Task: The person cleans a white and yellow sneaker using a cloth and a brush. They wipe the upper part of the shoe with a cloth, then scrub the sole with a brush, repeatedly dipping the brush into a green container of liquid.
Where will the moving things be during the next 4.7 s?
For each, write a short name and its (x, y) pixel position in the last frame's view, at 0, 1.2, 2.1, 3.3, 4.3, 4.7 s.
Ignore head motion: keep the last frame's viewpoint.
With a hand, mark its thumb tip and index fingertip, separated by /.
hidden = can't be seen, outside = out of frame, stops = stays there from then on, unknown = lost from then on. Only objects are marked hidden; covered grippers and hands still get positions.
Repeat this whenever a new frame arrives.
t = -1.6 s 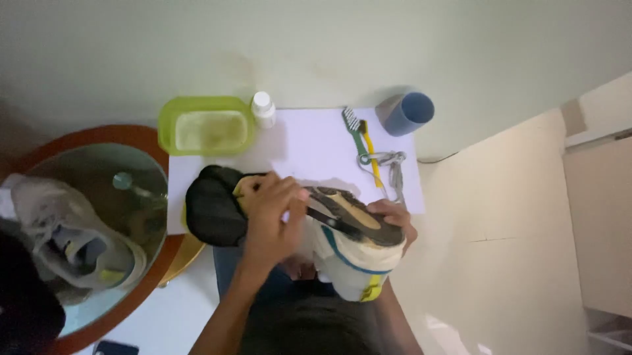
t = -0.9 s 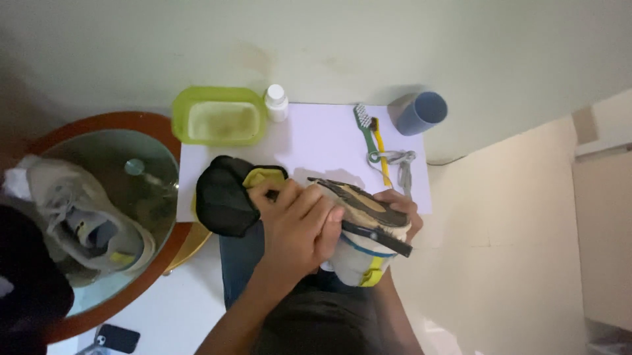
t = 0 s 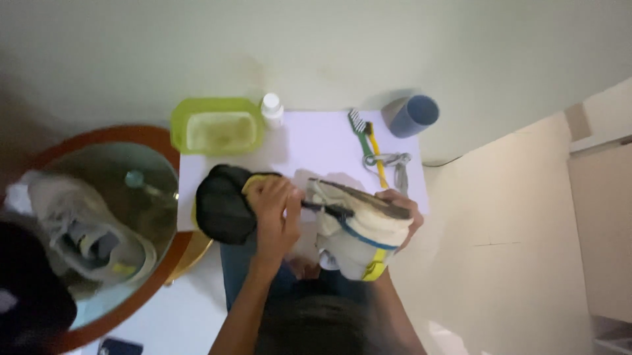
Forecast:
white and yellow sneaker with black sole: (360, 227) (377, 226) (373, 224) (377, 221) (342, 206) (361, 202)
black toothbrush: (321, 207) (389, 243) (340, 197) (379, 223) (289, 182) (215, 133)
left hand: (292, 194)/(301, 208) (365, 212)/(359, 233) (313, 181)/(316, 209) (358, 200)/(343, 222) (258, 174)/(260, 194) (204, 151)/(202, 140)
right hand: (385, 194)/(396, 208) (389, 214)/(403, 211) (404, 223)/(417, 215) (360, 199)/(380, 178) (342, 208)/(379, 178) (415, 179)/(398, 192)

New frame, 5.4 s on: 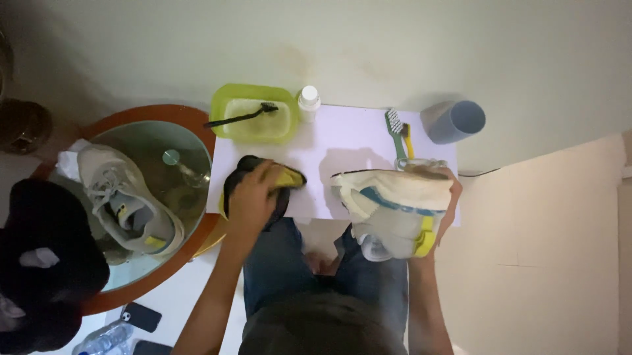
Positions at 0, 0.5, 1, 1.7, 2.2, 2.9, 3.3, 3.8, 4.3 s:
white and yellow sneaker with black sole: (395, 210) (358, 219) (331, 212) (317, 169) (329, 183) (282, 158) (304, 186) (355, 199) (359, 200)
black and yellow cloth: (262, 189) (315, 191) (294, 193) (286, 161) (305, 167) (282, 182) (248, 214) (296, 221) (299, 223)
left hand: (273, 192)/(280, 171) (316, 182)/(320, 218) (305, 205)/(290, 171) (279, 180)/(291, 142) (270, 186)/(312, 153) (301, 213)/(305, 197) (216, 167)/(209, 159) (286, 182)/(299, 190) (279, 182)/(302, 195)
right hand: (454, 186)/(440, 183) (391, 206)/(394, 188) (331, 200)/(353, 182) (293, 167)/(315, 142) (303, 193)/(333, 160) (314, 178)/(319, 164) (314, 177)/(337, 159) (392, 178)/(376, 175) (394, 171)/(372, 167)

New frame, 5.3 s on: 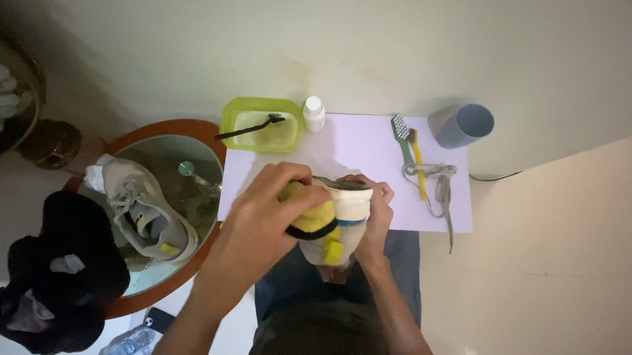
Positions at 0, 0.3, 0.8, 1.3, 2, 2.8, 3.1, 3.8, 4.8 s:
white and yellow sneaker with black sole: (341, 217) (317, 203) (281, 166) (278, 164) (312, 219) (392, 214) (414, 217) (404, 209) (391, 212)
black and yellow cloth: (308, 209) (291, 192) (254, 189) (255, 183) (251, 223) (293, 200) (293, 200) (263, 187) (250, 187)
left hand: (279, 222)/(321, 199) (275, 213)/(299, 184) (271, 199)/(291, 183) (280, 166)/(269, 144) (235, 179)/(217, 150) (332, 246)/(343, 251) (350, 234)/(346, 223) (255, 202)/(250, 187) (372, 270)/(382, 270)
right hand: (341, 199)/(349, 179) (327, 197)/(329, 174) (303, 182)/(307, 162) (302, 177)/(306, 165) (322, 199)/(341, 185) (431, 168)/(429, 144) (434, 179)/(429, 161) (437, 185)/(422, 170) (402, 181)/(412, 181)

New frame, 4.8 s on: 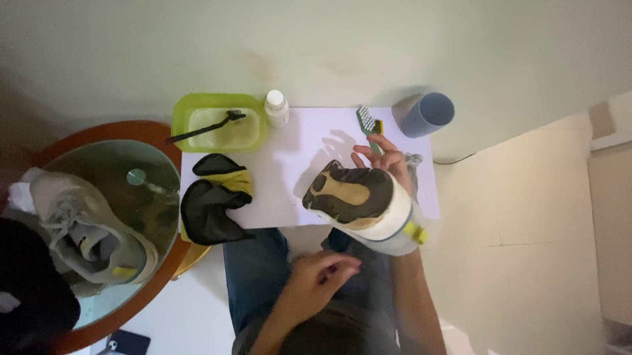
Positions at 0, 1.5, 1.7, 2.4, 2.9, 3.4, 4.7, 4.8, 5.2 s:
white and yellow sneaker with black sole: (363, 205) (316, 202) (318, 189) (319, 156) (312, 160) stops
black toothbrush: (206, 129) (206, 129) (206, 129) (206, 129) (206, 129) (206, 129) (210, 129) (207, 136) (282, 215)
left hand: (349, 267)/(359, 265) (307, 216)/(341, 207) (299, 196)/(332, 186) (284, 110)/(272, 95) (281, 116)/(290, 96) (218, 125)/(222, 112) (193, 141)/(197, 141) (189, 148)/(192, 143) (269, 236)/(281, 234)
right hand: (372, 174)/(382, 172) (323, 177)/(327, 161) (332, 169)/(331, 150) (337, 158)/(342, 119) (330, 151)/(333, 118) (330, 155)/(330, 126) (306, 236)/(342, 169) (305, 226)/(341, 169) (307, 240)/(333, 177)

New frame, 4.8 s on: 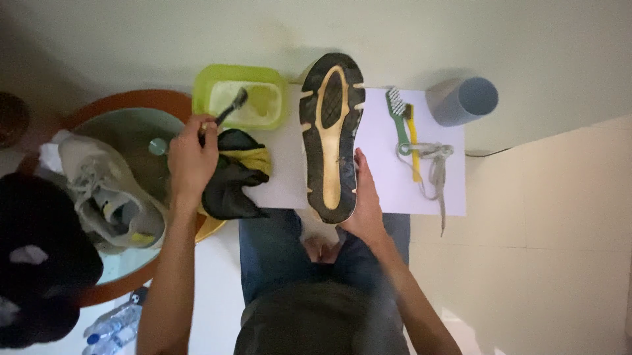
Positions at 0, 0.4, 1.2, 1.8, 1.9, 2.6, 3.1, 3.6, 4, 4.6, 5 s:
black toothbrush: (226, 111) (295, 204) (304, 189) (318, 185) (314, 137) (319, 171) (315, 130) (322, 206) (322, 202) (316, 140) (314, 216)
left hand: (208, 122)/(211, 117) (283, 220)/(296, 218) (302, 177)/(278, 180) (319, 168)/(298, 163) (306, 126)/(283, 125) (316, 154)/(296, 146) (308, 122)/(281, 121) (314, 142)/(298, 136) (321, 184)/(296, 176) (312, 129)/(286, 137) (323, 195)/(294, 196)
right hand: (320, 213)/(364, 156) (322, 227)/(355, 163) (312, 209)/(343, 151) (310, 201)/(338, 146) (313, 201)/(342, 144) (319, 205)/(351, 159) (318, 208)/(353, 159) (315, 206)/(353, 157) (316, 210)/(354, 157) (317, 198)/(360, 161) (310, 208)/(333, 182)

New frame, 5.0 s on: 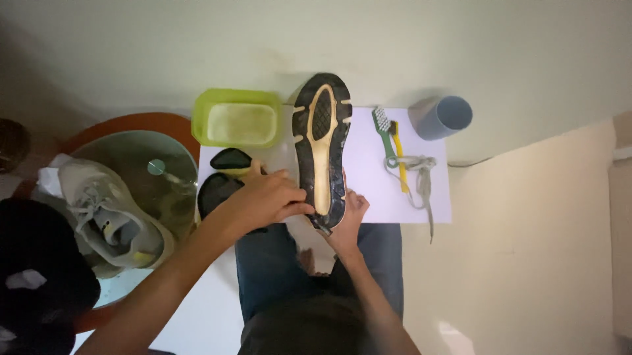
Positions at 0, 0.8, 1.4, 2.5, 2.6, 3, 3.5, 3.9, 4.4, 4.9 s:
black toothbrush: (316, 223) (318, 178) (313, 197) (303, 225) (303, 224) (291, 212) (306, 225) (314, 231) (292, 209) (317, 235)
left hand: (319, 206)/(292, 209) (305, 161)/(287, 162) (306, 180)/(284, 198) (300, 221)/(284, 210) (296, 217)/(281, 208) (286, 205)/(264, 203) (305, 213)/(287, 206) (307, 220)/(285, 219) (287, 202)/(263, 199) (312, 224)/(293, 222)
right hand: (306, 220)/(327, 195) (315, 212)/(330, 199) (316, 214)/(329, 202) (317, 214)/(331, 202) (320, 215)/(332, 204) (317, 212)/(331, 202) stops

